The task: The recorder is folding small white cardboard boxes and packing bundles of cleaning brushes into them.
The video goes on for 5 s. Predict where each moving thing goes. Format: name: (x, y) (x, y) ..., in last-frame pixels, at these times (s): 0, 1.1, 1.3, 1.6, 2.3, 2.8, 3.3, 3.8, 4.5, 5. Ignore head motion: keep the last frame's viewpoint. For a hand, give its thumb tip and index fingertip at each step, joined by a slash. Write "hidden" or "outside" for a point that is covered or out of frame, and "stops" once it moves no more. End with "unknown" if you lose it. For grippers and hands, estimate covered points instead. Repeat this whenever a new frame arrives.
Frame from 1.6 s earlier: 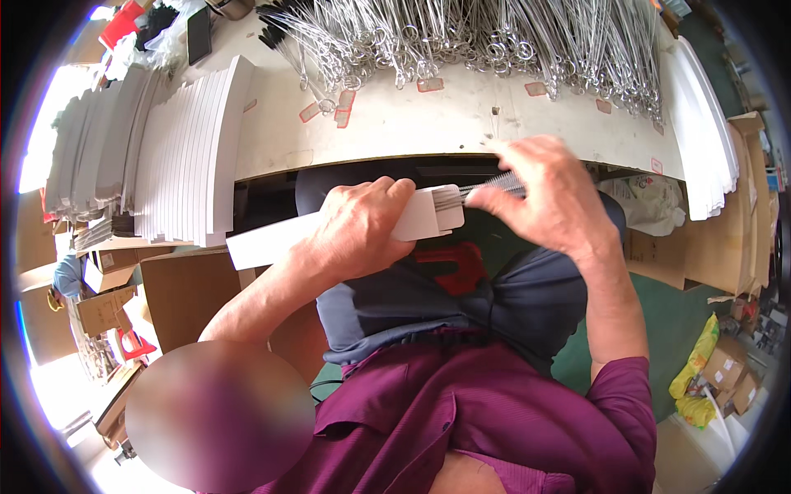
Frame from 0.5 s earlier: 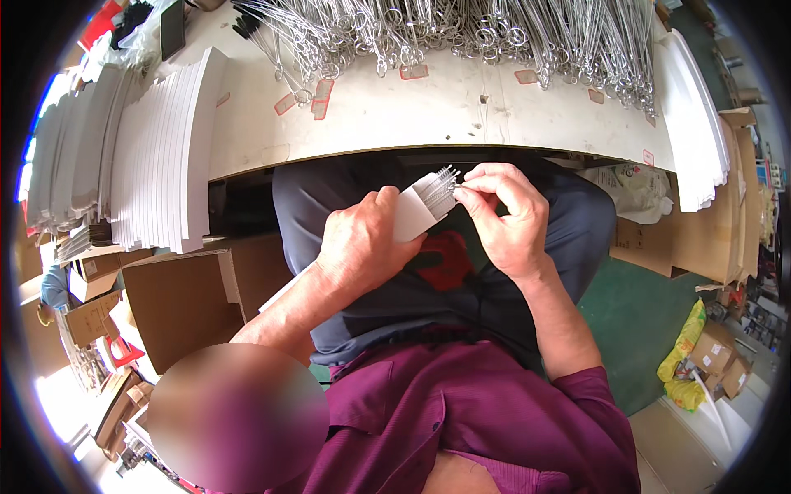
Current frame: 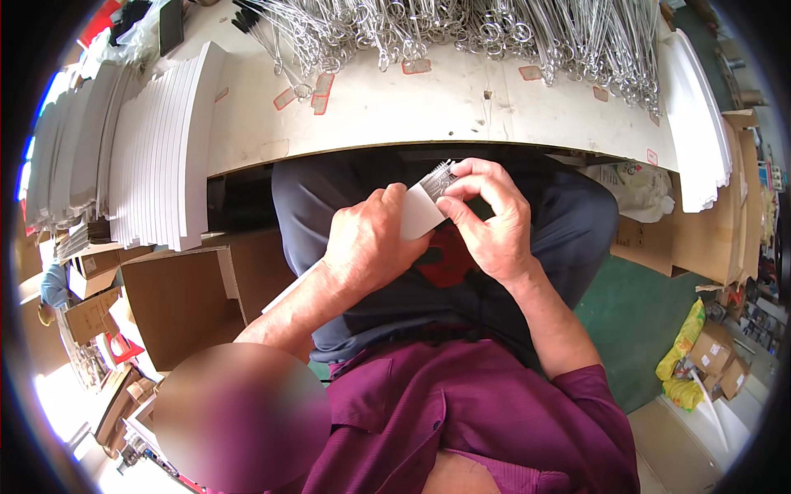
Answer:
long white cardboard box: (376, 237) (374, 239) (377, 238) (380, 244) (381, 242) (379, 246) (377, 244) (367, 246) (208, 143) (203, 129)
left hand: (422, 234)/(397, 204) (432, 236)/(416, 178) (434, 231)/(420, 178) (433, 240)/(424, 195) (432, 233)/(412, 191) (425, 239)/(409, 203) (421, 235)/(405, 192) (418, 239)/(403, 194) (233, 112)/(223, 112) (270, 103)/(263, 86)
right hand: (442, 203)/(453, 184) (451, 213)/(435, 196) (449, 213)/(444, 182) (442, 211)/(440, 196) (427, 205)/(433, 207) (434, 199)/(436, 209) (420, 223)/(422, 189) (414, 229)/(412, 193) (486, 112)/(485, 105) (483, 115)/(480, 115)

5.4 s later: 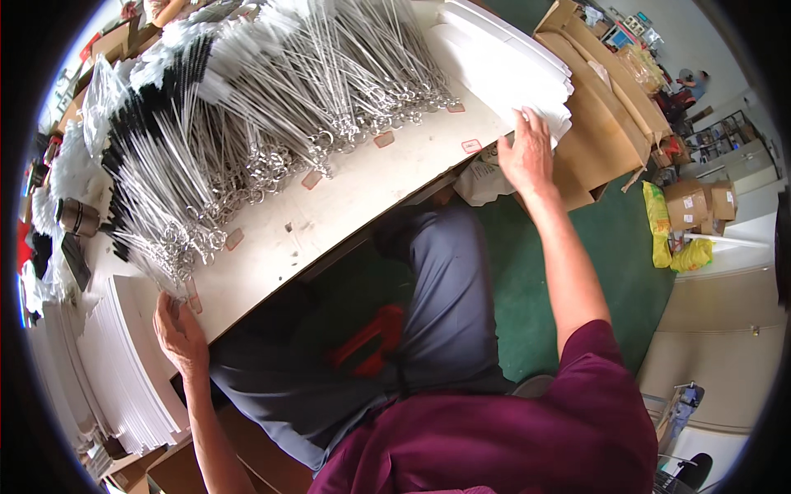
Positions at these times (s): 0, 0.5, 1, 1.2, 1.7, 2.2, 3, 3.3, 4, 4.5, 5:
long white cardboard box: hidden (500, 72) (424, 71) (270, 266) (258, 309) (251, 309) (252, 314) (254, 315) (262, 305) (258, 292) (252, 269)
left hand: (177, 308)/(163, 292) (176, 311)/(158, 294) (174, 316)/(161, 305) (248, 344)/(224, 320) (311, 307)/(290, 256) (289, 301)/(271, 256) (294, 305)/(277, 264) (294, 309)/(278, 269) (296, 310)/(274, 267) (277, 310)/(245, 267) (264, 285)/(235, 256)
right hand: (506, 135)/(516, 110) (525, 129)/(537, 103) (474, 151)/(493, 108) (381, 266)/(356, 220) (341, 294)/(302, 261) (327, 278)/(325, 244) (319, 268)/(323, 267) (320, 258)/(320, 271) (327, 288)/(297, 251) (312, 279)/(283, 245) (303, 250)/(276, 225)

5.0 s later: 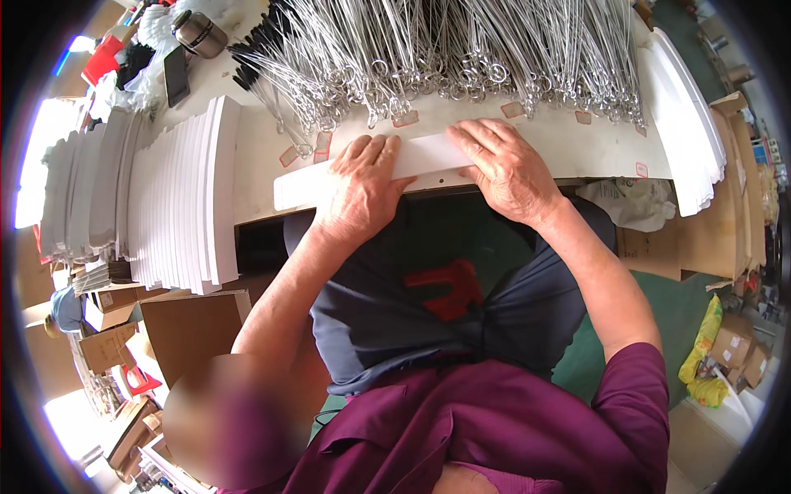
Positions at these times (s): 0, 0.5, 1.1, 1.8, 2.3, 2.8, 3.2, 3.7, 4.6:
long white cardboard box: (405, 158) (410, 166) (417, 211) (388, 265) (379, 291) (380, 296) (379, 298) (373, 294) (369, 293)
left hand: (408, 180)/(395, 136) (403, 215)/(380, 153) (365, 251)/(357, 211) (414, 270)/(406, 216) (428, 275)/(426, 227) (431, 278)/(427, 242) (431, 274)/(415, 222) (422, 279)/(410, 246) (424, 279)/(406, 236)
right hand: (466, 169)/(456, 132) (459, 185)/(456, 137) (508, 193)/(495, 168) (455, 239)/(457, 211) (431, 265)/(429, 269) (434, 261)/(433, 240) (428, 249)/(424, 244) (436, 238)/(438, 245) (433, 248)/(427, 232)

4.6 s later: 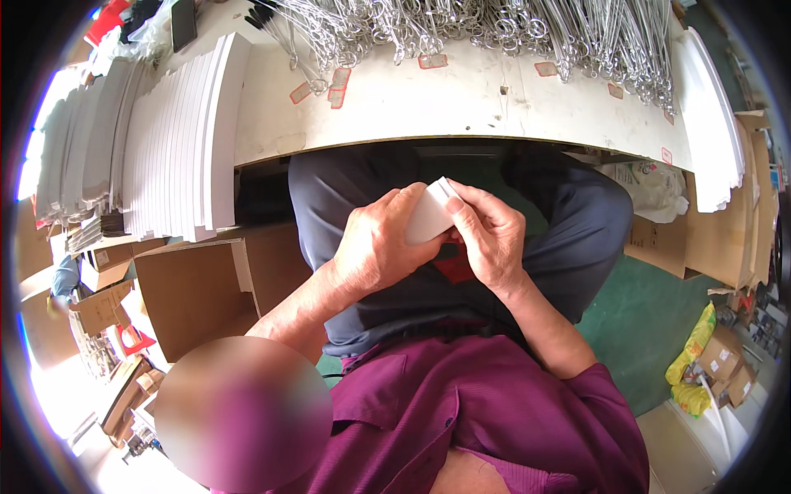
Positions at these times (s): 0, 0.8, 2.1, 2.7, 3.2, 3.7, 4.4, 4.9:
long white cardboard box: (377, 245) (365, 251) (342, 226) (256, 154) (222, 163) (255, 155) (258, 127) (258, 127)
left hand: (437, 235)/(422, 186) (427, 242)/(423, 197) (388, 233)/(370, 179) (284, 109)/(252, 106) (254, 102)/(222, 97) (280, 95)/(248, 102) (307, 69)/(288, 79) (285, 31)/(282, 37)
right hand: (453, 201)/(446, 183) (449, 209)/(450, 216) (460, 172)/(463, 152) (499, 104)/(497, 97) (498, 106)/(497, 99) (498, 107)/(495, 99) (499, 108)/(497, 100) (464, 100)/(461, 92)

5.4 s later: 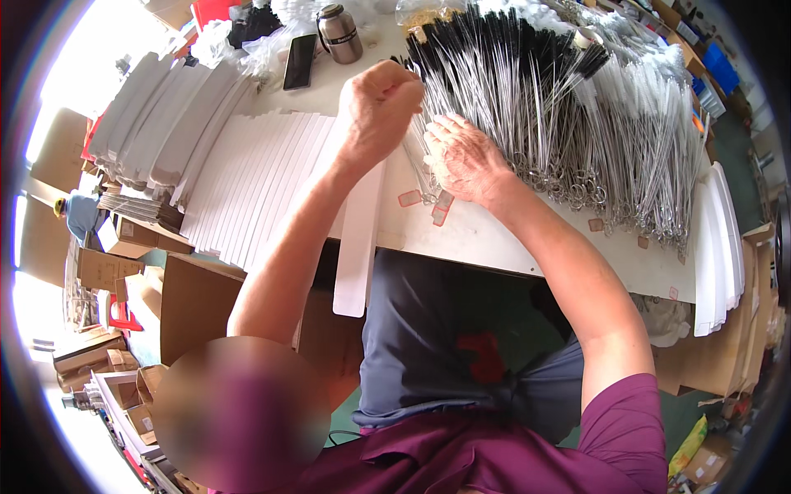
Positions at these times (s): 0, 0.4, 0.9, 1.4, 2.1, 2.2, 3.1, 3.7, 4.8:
bundle of wire cleaning brushes: (410, 82) (340, 48) (502, 166) (607, 232) (642, 260) (644, 260) (651, 237) (651, 194) (548, 274)
left hand: (416, 88)/(414, 94) (261, 51)/(294, 40) (478, 263)/(476, 261) (523, 310)/(524, 311) (613, 229)/(606, 228) (630, 207)/(625, 205) (658, 165)/(648, 167) (658, 17)/(677, 42) (521, 168)/(511, 175)
right hand: (430, 158)/(432, 137) (428, 155)/(429, 134) (538, 131)/(448, 148) (615, 221)/(595, 204) (651, 248)/(637, 239) (652, 249)/(639, 240) (657, 228)/(642, 222) (664, 172)/(651, 167) (552, 281)/(529, 294)

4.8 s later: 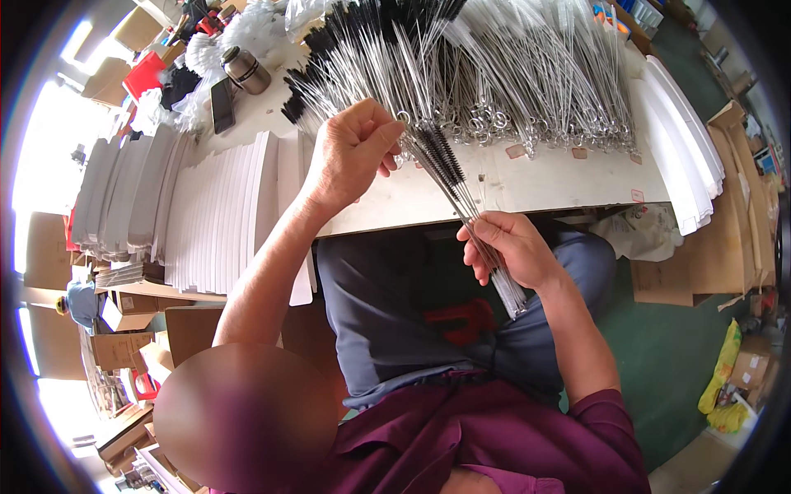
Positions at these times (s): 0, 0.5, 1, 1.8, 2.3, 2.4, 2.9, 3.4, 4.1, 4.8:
long white cardboard box: (292, 198) (292, 198) (289, 213) (287, 209) (282, 194) (284, 194) (279, 205) (295, 213) (351, 250) (372, 304)
bundle of wire cleaning brushes: (467, 212) (467, 225) (466, 235) (455, 250) (431, 289) (433, 288) (435, 283) (434, 284) (458, 264) (450, 274)
left hand: (399, 125)/(394, 134) (404, 156)/(400, 151) (330, 209)/(304, 190) (291, 242)/(307, 227) (308, 197)/(313, 178) (308, 198)/(318, 180) (306, 207)/(321, 192) (327, 217)/(342, 204) (430, 303)/(425, 295) (410, 306)/(405, 275)
right hand: (478, 219)/(462, 239) (471, 229)/(457, 246) (470, 241)/(464, 256) (460, 255)/(454, 269) (447, 297)/(440, 295) (448, 298)/(447, 296) (450, 286)/(452, 287) (444, 288)/(448, 300) (436, 282)/(442, 251) (449, 274)/(469, 233)

